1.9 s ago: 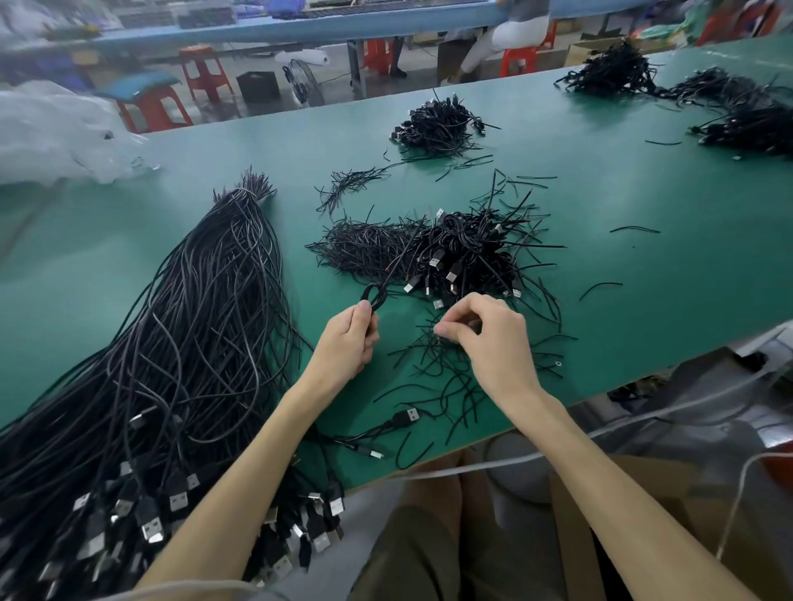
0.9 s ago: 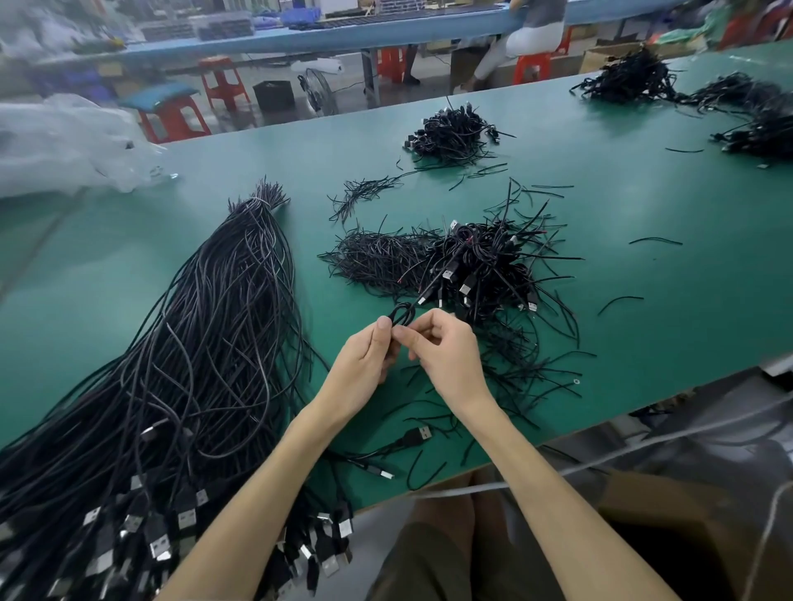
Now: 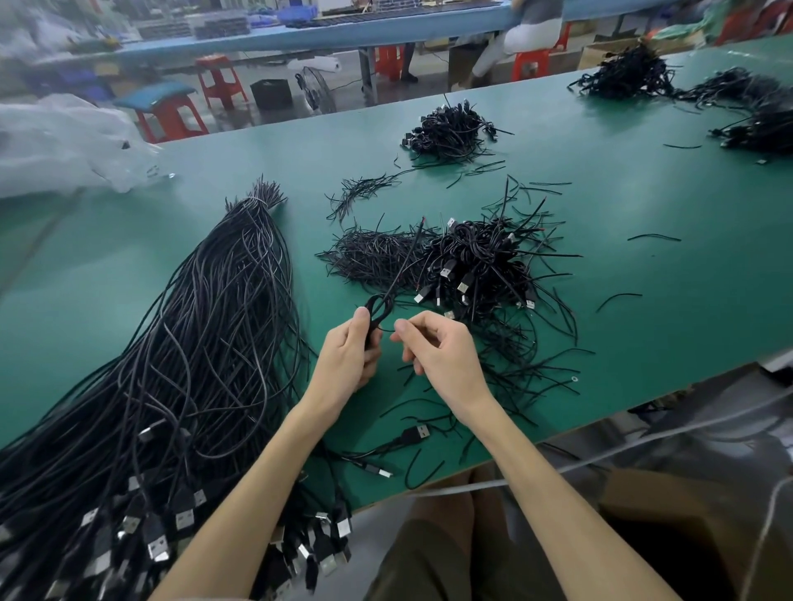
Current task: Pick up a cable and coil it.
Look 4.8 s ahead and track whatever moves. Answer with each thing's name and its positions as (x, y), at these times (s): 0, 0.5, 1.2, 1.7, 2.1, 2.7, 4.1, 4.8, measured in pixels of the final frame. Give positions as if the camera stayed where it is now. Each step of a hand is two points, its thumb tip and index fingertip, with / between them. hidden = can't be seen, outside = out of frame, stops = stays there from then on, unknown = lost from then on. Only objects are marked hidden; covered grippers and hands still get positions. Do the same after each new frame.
black USB cable: (374, 317) (383, 318) (394, 332) (396, 333) (399, 330) (388, 327) (395, 325) (399, 320)
black twist tie: (387, 331) (385, 325) hidden hidden hidden (387, 338) hidden (404, 329)
left hand: (364, 307)/(375, 345) (371, 309)/(376, 346) (384, 315)/(404, 357) (389, 320)/(387, 367) (391, 318)/(378, 361) (384, 310)/(375, 358) (406, 338)/(393, 331) (398, 332)/(390, 331)
right hand: (401, 321)/(396, 341) (394, 321)/(395, 310) (375, 346)/(381, 299) (382, 346)/(382, 323) (383, 344)/(388, 332) (396, 338)/(392, 329) (416, 321)/(421, 339) (405, 330)/(410, 342)

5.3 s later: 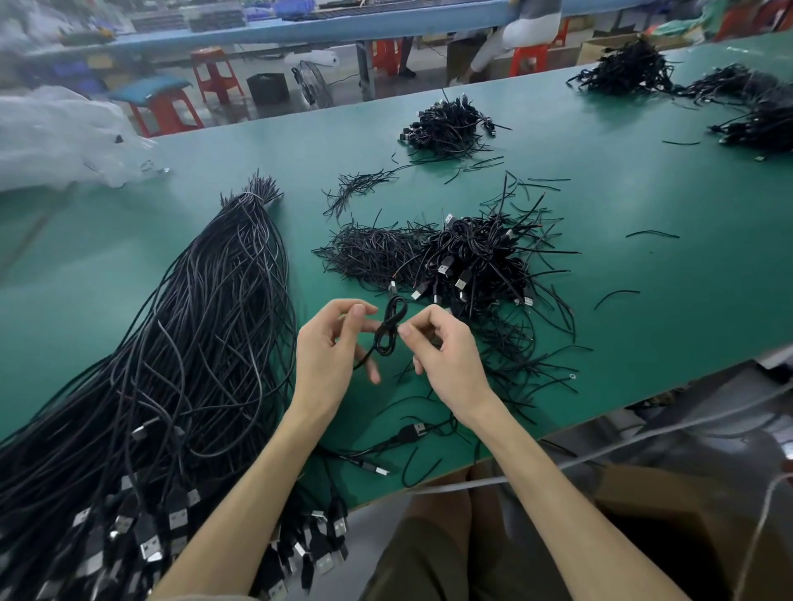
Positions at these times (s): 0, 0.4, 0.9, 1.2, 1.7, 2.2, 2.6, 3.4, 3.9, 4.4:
black USB cable: (389, 327) (404, 315) (395, 322) (397, 320) (391, 327) (400, 327) (397, 324) (378, 310) (450, 202) (461, 249)
black twist tie: (390, 327) (411, 317) (400, 327) (398, 328) (394, 328) (403, 329) (399, 328) (390, 314) hidden hidden
left hand: (358, 305)/(371, 314) (380, 322)/(376, 317) (392, 334)/(389, 293) (391, 322)/(396, 322) (381, 329)/(395, 288) (391, 329)/(396, 313) (391, 322)/(386, 321) (372, 311)/(373, 311) (451, 214)/(448, 198) (468, 254)/(450, 234)
right hand: (403, 325)/(409, 339) (419, 315)/(421, 331) (408, 321)/(411, 338) (400, 328)/(404, 342) (401, 325)/(407, 341) (409, 326)/(412, 338) (405, 327)/(412, 340) (389, 328)/(394, 326) (390, 331)/(392, 339) (408, 344)/(412, 355)

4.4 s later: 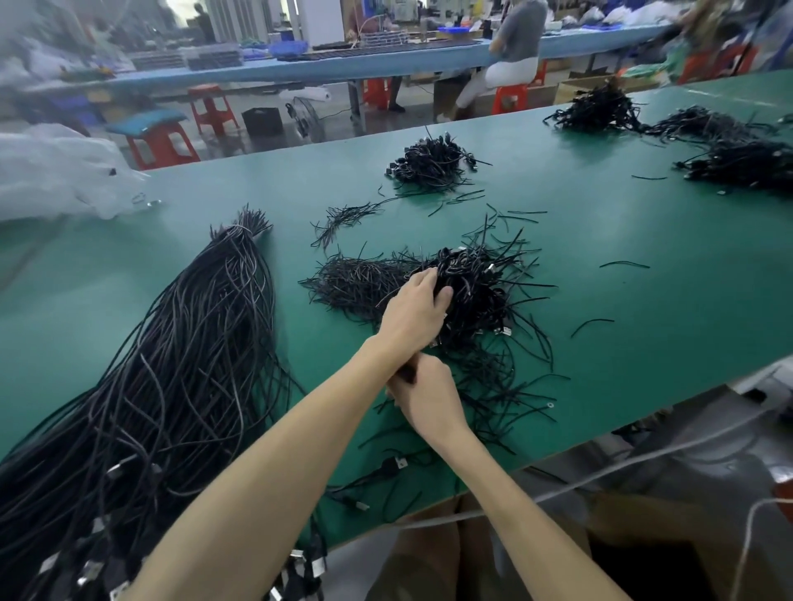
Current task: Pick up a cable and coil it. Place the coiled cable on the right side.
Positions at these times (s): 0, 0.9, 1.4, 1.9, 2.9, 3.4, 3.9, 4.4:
black USB cable: hidden hidden hidden (307, 355) (349, 332) (346, 306) (352, 311) (339, 295)
left hand: (449, 286)/(432, 265) (257, 319)/(223, 309) (243, 330)/(239, 316) (294, 320)/(311, 316) (292, 273)/(308, 247) (266, 281)/(261, 265) (285, 284)/(278, 259) (203, 248)/(238, 232)
right hand: (391, 374)/(393, 386) (377, 361)/(376, 373) (379, 361)/(376, 375) (381, 361)/(378, 372) (422, 336)/(400, 357) (430, 334)/(408, 355) (425, 334)/(403, 357) (418, 341)/(401, 362)

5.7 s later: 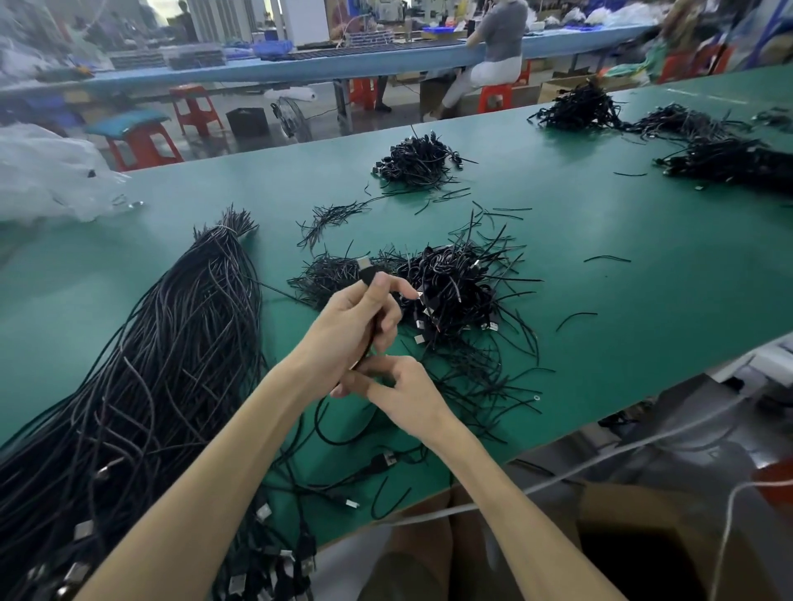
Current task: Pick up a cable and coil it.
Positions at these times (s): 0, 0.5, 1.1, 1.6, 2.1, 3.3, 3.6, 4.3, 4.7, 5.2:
black USB cable: (357, 363) (362, 390) (350, 347) (333, 353) (319, 382) (336, 340) (326, 341) (291, 355) (293, 349) (318, 343)
left hand: (386, 275)/(412, 300) (380, 375)/(354, 408) (319, 339)/(350, 309) (318, 297)/(351, 308) (303, 388)/(282, 406) (326, 321)/(336, 318) (316, 296)/(322, 332) (277, 303)/(292, 328) (277, 309)/(298, 324) (288, 302)/(315, 319)
right hand: (339, 369)/(336, 384) (360, 375)/(352, 393) (339, 370)/(333, 382) (341, 374)/(327, 398) (329, 390)/(347, 394) (355, 364)/(344, 376) (345, 368)/(348, 390) (345, 370)/(343, 366) (332, 354)/(353, 341) (321, 376)/(332, 318)

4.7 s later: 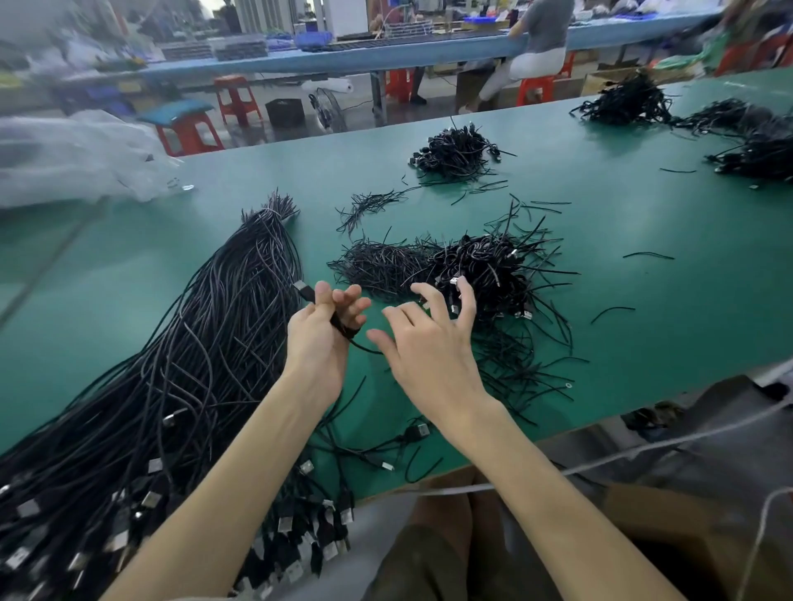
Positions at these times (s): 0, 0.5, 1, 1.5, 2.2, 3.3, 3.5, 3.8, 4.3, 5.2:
black USB cable: (337, 322) (363, 316) (351, 322) (359, 330) (361, 353) (400, 346) (387, 336) (373, 329) (369, 335) (378, 335)
black twist tie: hidden hidden hidden hidden hidden hidden hidden (431, 363) (432, 365) (402, 321)
left hand: (324, 284)/(343, 299) (338, 277)/(362, 293) (352, 310)/(369, 324) (366, 333)/(380, 354) (371, 364)/(362, 327) (405, 345)/(395, 376) (387, 332)/(376, 361) (374, 326)/(370, 356) stops
right hand: (374, 329)/(393, 319) (363, 348)/(375, 296) (355, 351)/(362, 340) (356, 364)/(369, 362) (380, 368)/(389, 369) (428, 339)/(401, 344) (426, 329)/(408, 300) (436, 359)/(443, 341) (438, 365)/(447, 364) (407, 317)/(430, 313)

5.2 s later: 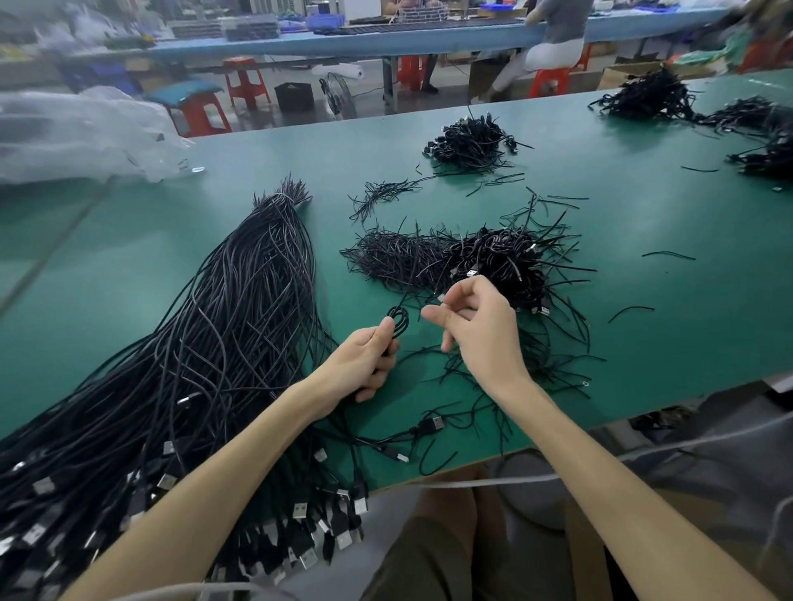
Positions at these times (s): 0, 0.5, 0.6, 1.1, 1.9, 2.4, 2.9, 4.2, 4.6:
black twist tie: (420, 312) (392, 323) (391, 324) (408, 331) (397, 342) (390, 345) (384, 352) (382, 347) (396, 340)
left hand: (394, 315)/(389, 351) (393, 309)/(396, 361) (392, 311)/(397, 362) (384, 316)/(388, 351) (385, 314)/(383, 352) (383, 320)/(390, 365) (383, 325)/(397, 359) (376, 328)/(365, 356) (388, 316)/(389, 353)
right hand: (425, 309)/(449, 306) (390, 326)/(414, 328) (391, 329)/(411, 329) (415, 326)/(423, 323) (401, 346)/(401, 347) (393, 342)/(408, 339) (381, 357)/(383, 327) (387, 348)/(394, 359) (404, 337)/(415, 358)

